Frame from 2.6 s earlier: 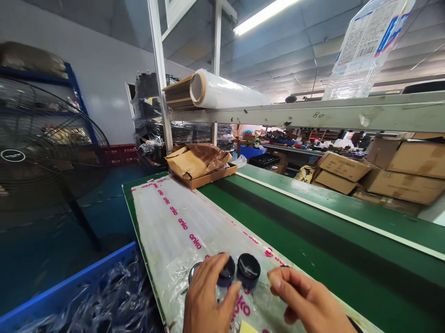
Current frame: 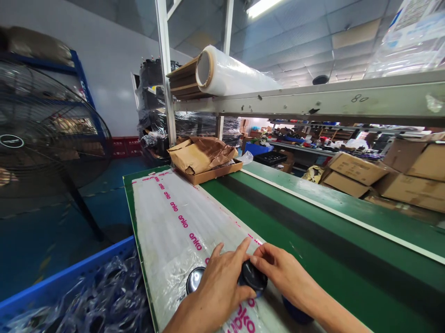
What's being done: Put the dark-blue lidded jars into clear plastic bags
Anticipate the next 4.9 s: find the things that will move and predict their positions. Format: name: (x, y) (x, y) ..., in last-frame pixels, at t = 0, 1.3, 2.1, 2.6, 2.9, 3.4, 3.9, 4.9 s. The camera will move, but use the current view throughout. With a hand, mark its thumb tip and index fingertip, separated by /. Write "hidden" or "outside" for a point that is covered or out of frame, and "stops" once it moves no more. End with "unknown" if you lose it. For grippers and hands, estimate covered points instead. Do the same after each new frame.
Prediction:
dark-blue jar with black lid: (254, 276) (264, 270) (265, 266) stops
dark-blue jar with black lid: hidden (236, 284) (237, 306) (237, 306) (237, 306) (237, 286) (234, 290) (232, 291)
left hand: (252, 298)/(253, 240) (243, 312)/(232, 242) (239, 290)/(247, 285) (235, 283)/(248, 284) (233, 275)/(248, 273) (223, 305)/(236, 243) (246, 322)/(229, 242) (244, 320)/(227, 245)
right hand: (254, 260)/(257, 267) (269, 260)/(268, 238) (242, 274)/(247, 289) (240, 279)/(246, 297) (239, 275)/(240, 293) (251, 266)/(248, 276) (242, 270)/(244, 284) (235, 274)/(244, 291)

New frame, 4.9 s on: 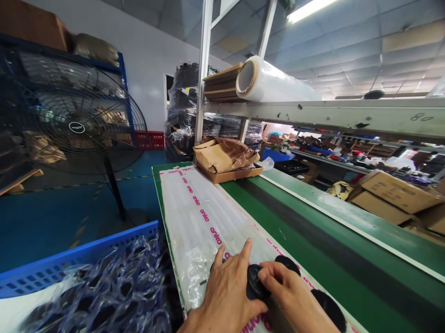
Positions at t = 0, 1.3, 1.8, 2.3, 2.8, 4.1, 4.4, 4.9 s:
left hand: (263, 313)/(250, 242) (259, 309)/(250, 242) (259, 309)/(250, 242) (255, 305)/(251, 241) (253, 302)/(251, 241) (214, 318)/(231, 286) outside/(233, 305) outside/(228, 307)
right hand: (258, 269)/(265, 287) (260, 270)/(262, 283) (261, 274)/(262, 282) (260, 263)/(260, 271) (258, 269)/(257, 269) (254, 291)/(245, 281) (231, 294)/(228, 295) (233, 293)/(236, 309)

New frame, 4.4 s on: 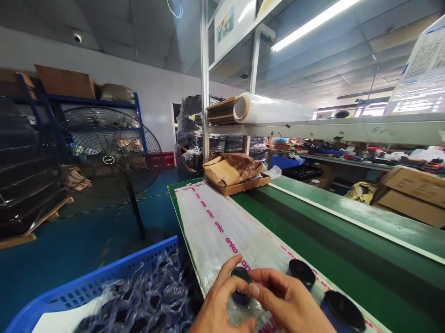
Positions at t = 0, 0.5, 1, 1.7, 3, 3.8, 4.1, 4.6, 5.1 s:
left hand: (241, 328)/(252, 300) (236, 329)/(248, 303) (237, 332)/(250, 307) (236, 315)/(235, 263) (252, 302)/(238, 282) (250, 305)/(238, 281) (248, 300)/(238, 281) stops
right hand: (248, 283)/(246, 289) (249, 285)/(254, 302) (241, 284)/(248, 301) (254, 272)/(253, 282) (239, 276)/(246, 290) (239, 274)/(245, 288) (241, 274)/(246, 288) (246, 275)/(245, 281) (245, 270)/(243, 275)

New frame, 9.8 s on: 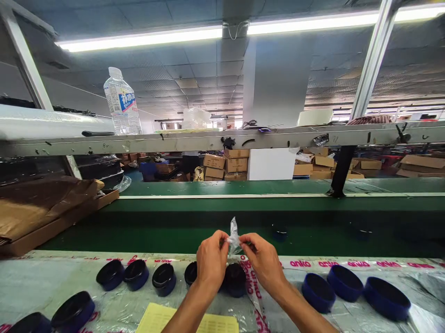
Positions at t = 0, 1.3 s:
clear plastic bag: (234, 238) (241, 273)
left hand: (224, 241)/(228, 240) (239, 294)/(228, 290)
right hand: (243, 244)/(238, 243) (262, 296)/(249, 289)

